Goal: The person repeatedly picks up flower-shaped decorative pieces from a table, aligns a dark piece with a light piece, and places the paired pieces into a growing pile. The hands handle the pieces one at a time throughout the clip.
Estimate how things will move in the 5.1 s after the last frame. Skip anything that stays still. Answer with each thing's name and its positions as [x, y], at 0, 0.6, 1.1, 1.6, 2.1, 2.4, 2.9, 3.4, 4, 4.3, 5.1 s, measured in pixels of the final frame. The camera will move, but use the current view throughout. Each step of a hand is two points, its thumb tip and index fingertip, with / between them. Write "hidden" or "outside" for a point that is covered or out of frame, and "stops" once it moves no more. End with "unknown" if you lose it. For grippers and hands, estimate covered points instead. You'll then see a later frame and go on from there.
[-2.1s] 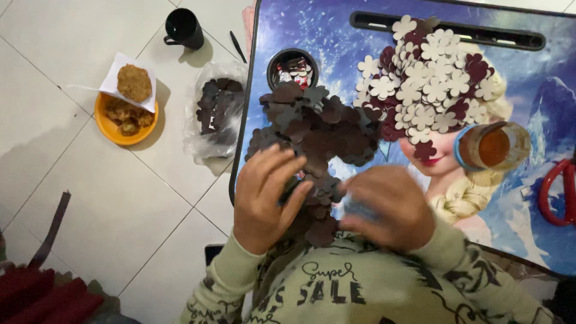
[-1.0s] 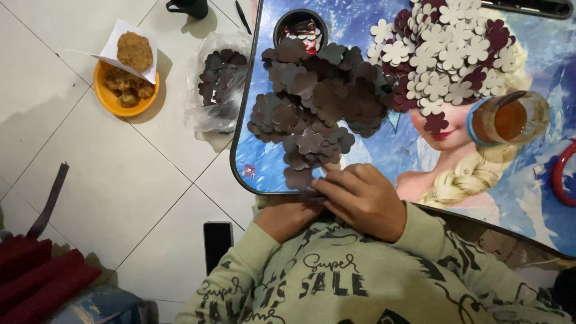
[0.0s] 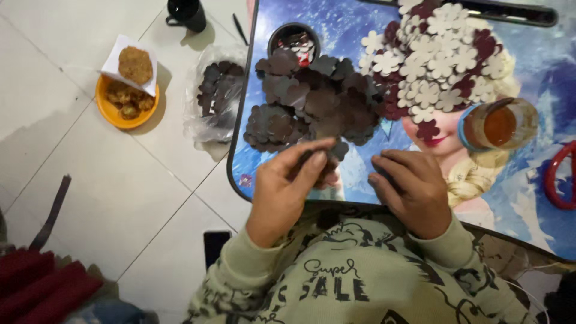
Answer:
small maroon flower with white back: [428, 130] [428, 130] [428, 130] [427, 128] [433, 163] [420, 154] [415, 149] [415, 147] [431, 165] [429, 170] [422, 177]
dark brown flower piece: [326, 171] [364, 132] [382, 155] hidden hidden hidden hidden hidden hidden hidden hidden
left hand: [318, 160]/[328, 143] [335, 117]/[371, 115] [382, 160]/[385, 144] [394, 153]/[392, 120] [471, 150]/[481, 133] [455, 141]/[460, 128] [450, 142]/[455, 121] [446, 141]/[449, 114] [446, 154]/[439, 116] [446, 157]/[440, 116] [438, 160]/[428, 116]
right hand: [374, 177]/[378, 158] [385, 180]/[390, 163] [402, 173]/[408, 162] [442, 129]/[453, 121] [477, 156]/[480, 151] [521, 138]/[562, 116] [517, 139]/[551, 120] [504, 156]/[540, 142] [480, 177]/[478, 160] [470, 176]/[469, 157] [501, 175]/[526, 153]

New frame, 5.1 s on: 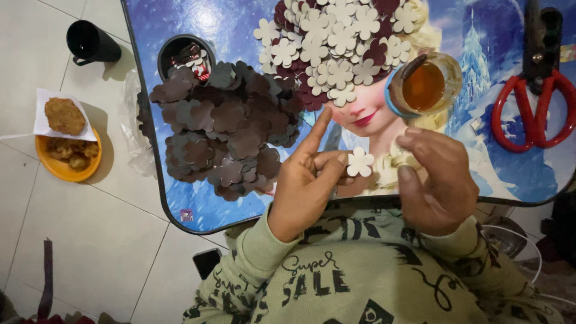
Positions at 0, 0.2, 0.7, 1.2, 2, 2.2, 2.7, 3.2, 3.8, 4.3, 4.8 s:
small maroon flower with white back: [360, 162] [361, 172] [347, 195] [335, 175] [321, 182] [321, 181] [321, 181] [319, 182] [324, 194] [312, 205] [305, 199]
left hand: [344, 159]/[325, 109] [345, 167]/[329, 115] [337, 186]/[337, 139] [220, 158]/[205, 140] [201, 135]/[179, 125] [200, 135]/[185, 135] [237, 168]/[215, 155] [228, 166]/[220, 163] [282, 187]/[272, 184] [282, 184]/[280, 181] [200, 176]/[199, 168]
right hand: [406, 163]/[416, 139] [384, 164]/[399, 132] [367, 188]/[377, 138] [351, 174]/[357, 143] [339, 183]/[342, 144] [339, 181]/[343, 144] [337, 180]/[342, 143] [336, 181]/[339, 146] [342, 191]/[338, 158] [330, 195]/[320, 161] [322, 192]/[306, 139]

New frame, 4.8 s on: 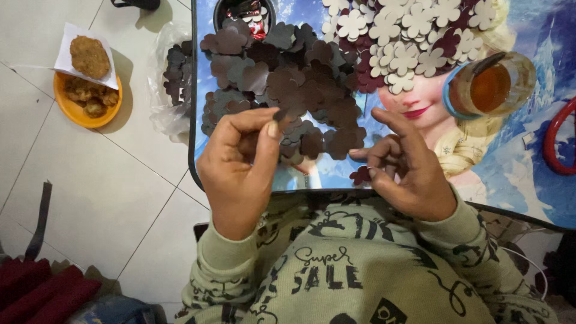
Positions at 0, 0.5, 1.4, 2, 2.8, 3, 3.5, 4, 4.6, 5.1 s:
small maroon flower with white back: [362, 176] [414, 178] [403, 183] [400, 176] [400, 171] [401, 171] [401, 171] [400, 170] [401, 167] [405, 167]
dark brown flower piece: [281, 115] [391, 151] [399, 180] [399, 174] [397, 166] [397, 166] [397, 166] [397, 165] [400, 164] [403, 163]
left hand: [271, 124]/[269, 117] [382, 158]/[377, 121] [388, 174]/[386, 122] [395, 184]/[377, 122] [393, 169]/[370, 111] [395, 169]/[371, 112] [398, 170]/[372, 112] [393, 168]/[372, 111] [388, 158]/[369, 109] [385, 161]/[364, 113]
right hand: [376, 172]/[377, 112] [433, 179]/[452, 127] [416, 186]/[425, 128] [413, 182]/[423, 124] [415, 172]/[432, 125] [414, 171]/[431, 125] [415, 169]/[431, 126] [415, 167]/[434, 120] [411, 169]/[428, 121] [413, 170]/[435, 123]

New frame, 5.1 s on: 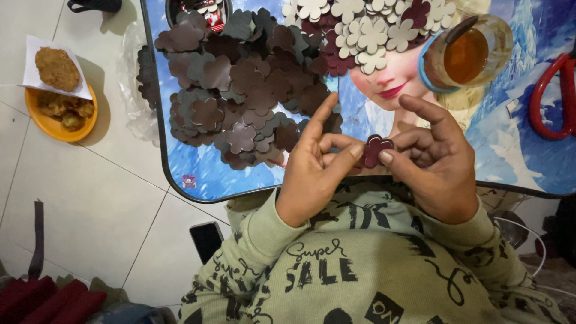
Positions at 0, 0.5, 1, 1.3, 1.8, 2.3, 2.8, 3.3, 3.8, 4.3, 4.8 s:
small maroon flower with white back: [378, 152] [375, 153] [373, 155] [372, 155] [368, 153] [369, 152] [374, 149] [379, 160] [374, 158] outside outside
dark brown flower piece: [375, 148] [374, 149] [372, 151] [372, 151] [366, 150] [368, 148] [373, 146] [377, 157] [372, 154] outside outside
left hand: [356, 149]/[332, 99] [361, 162]/[330, 98] [364, 156]/[335, 98] [363, 155]/[334, 98] [363, 147]/[338, 96] [363, 149]/[338, 98] [367, 158]/[344, 100] [365, 180]/[337, 129] [360, 178]/[327, 96] outside [278, 52]/[274, 35]
right hand: [387, 154]/[406, 102] [387, 154]/[405, 102] [386, 156]/[404, 103] [385, 156]/[404, 103] [393, 155]/[409, 102] [384, 160]/[397, 107] [382, 159]/[399, 105] [389, 167]/[395, 118] [384, 168]/[399, 111] [369, 173]/[383, 119] [380, 172]/[375, 147]

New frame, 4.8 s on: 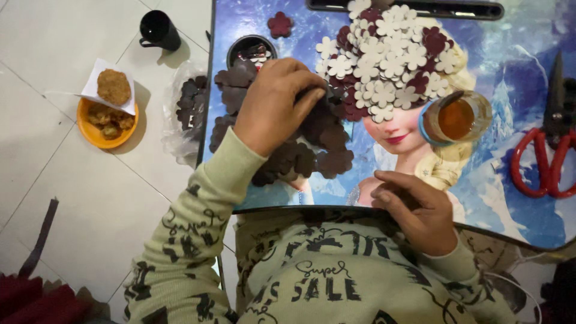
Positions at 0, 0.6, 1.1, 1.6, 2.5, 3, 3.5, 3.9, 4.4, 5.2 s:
small maroon flower with white back: hidden hidden [406, 105] [404, 155] [397, 172] [392, 173] [390, 190] [383, 195] [385, 180] [370, 189]
left hand: [318, 94]/[316, 83] [398, 127]/[391, 116] [395, 107]/[400, 97] [394, 159]/[385, 114] [384, 177]/[375, 128] [380, 171]/[370, 125] [375, 185]/[372, 149] [374, 192]/[376, 174] [341, 136]/[335, 115] [347, 163]/[343, 148]
right hand: [383, 196]/[381, 175] [443, 134]/[476, 112] [454, 143]/[491, 123] [441, 160]/[471, 144] [410, 189]/[403, 173] [412, 189]/[403, 174] [402, 193]/[426, 165] [398, 200]/[416, 168] [396, 189]/[416, 163] [381, 194]/[392, 160]

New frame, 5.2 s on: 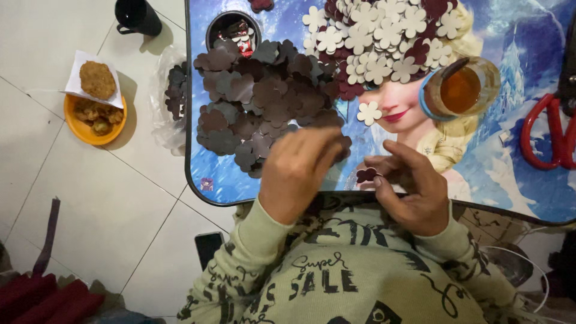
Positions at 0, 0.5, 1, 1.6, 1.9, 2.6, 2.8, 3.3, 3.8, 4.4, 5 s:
small maroon flower with white back: [366, 176] [362, 173] [340, 173] [356, 166] [374, 163] [380, 158] [384, 154] [377, 155] [367, 150] stops
dark brown flower piece: hidden hidden hidden hidden [345, 145] [350, 143] [358, 145] [361, 150] stops
left hand: [339, 150]/[333, 133] [343, 163]/[336, 148] [320, 154]/[322, 138] [317, 140]/[313, 118] [341, 145]/[331, 112] [342, 143]/[338, 113] [347, 143]/[349, 115] [346, 144]/[348, 113] [348, 145]/[348, 110] [348, 147]/[344, 110] [362, 153]/[341, 110]
right hand: [379, 180]/[389, 142] [374, 176]/[379, 131] [350, 172]/[345, 125] [364, 165]/[367, 118] [383, 165]/[389, 129] [392, 162]/[400, 133] [396, 158]/[402, 129] [392, 158]/[399, 130] [379, 155]/[385, 121] stops

